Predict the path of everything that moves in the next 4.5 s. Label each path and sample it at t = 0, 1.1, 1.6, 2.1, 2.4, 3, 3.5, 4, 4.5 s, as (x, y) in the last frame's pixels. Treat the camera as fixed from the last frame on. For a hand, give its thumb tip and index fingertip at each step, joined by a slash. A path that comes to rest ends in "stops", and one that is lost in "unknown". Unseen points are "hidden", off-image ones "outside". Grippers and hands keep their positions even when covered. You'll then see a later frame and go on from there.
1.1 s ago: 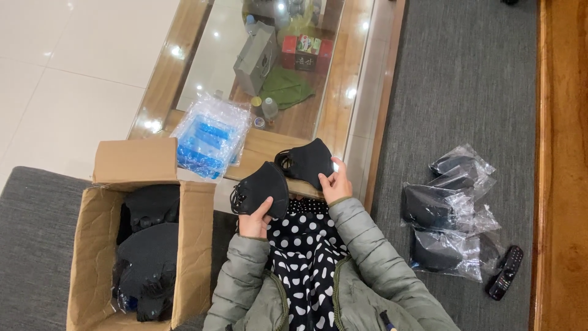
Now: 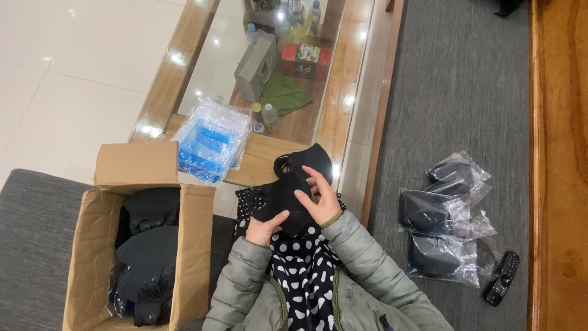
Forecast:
stack of black face masks: (280, 202) (258, 199) (251, 193) (262, 195) (264, 195) (282, 201) (287, 211) (288, 211) (275, 207)
black face mask: hidden (283, 187) (306, 165) stops
left hand: (291, 214)/(275, 200) (282, 202)/(267, 193) (259, 196)/(245, 196) (271, 198)/(254, 192) (273, 197)/(256, 192) (295, 205)/(282, 199) (292, 217)/(281, 210) (291, 216)/(281, 208) (293, 209)/(282, 206)
right hand: (298, 192)/(305, 169) (288, 205)/(287, 202) (319, 182)/(321, 176) (324, 183)/(331, 167) (323, 184)/(328, 167) (296, 194)/(300, 172) (300, 190)/(297, 183) (302, 186)/(297, 182) (294, 197)/(297, 184)

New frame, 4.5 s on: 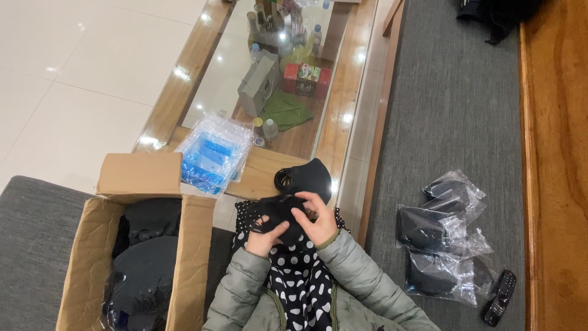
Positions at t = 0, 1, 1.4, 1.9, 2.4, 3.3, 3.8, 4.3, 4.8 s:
stack of black face masks: (275, 219) (253, 205) (263, 204) (275, 207) (286, 216) (260, 207) (250, 205) (255, 205) (273, 212)
black face mask: (292, 208) (307, 179) (309, 179) (310, 176) (310, 176) (310, 176) hidden hidden hidden
black face mask: hidden hidden hidden hidden hidden (285, 198) (296, 180) (307, 179) (308, 178)
left hand: (292, 222)/(282, 218) (266, 208)/(246, 208) (275, 212)/(259, 203) (284, 213)/(273, 204) (294, 224)/(286, 214) (284, 216)/(269, 207) (263, 207)/(249, 204) (268, 209)/(255, 203) (285, 219)/(272, 208)
right hand: (294, 210)/(297, 197) (320, 189)/(325, 187) (321, 191)/(332, 178) (312, 189)/(313, 183) (301, 195)/(303, 186) (287, 218)/(288, 215) (313, 196)/(313, 196) (321, 195)/(331, 185) (315, 195)/(320, 180)

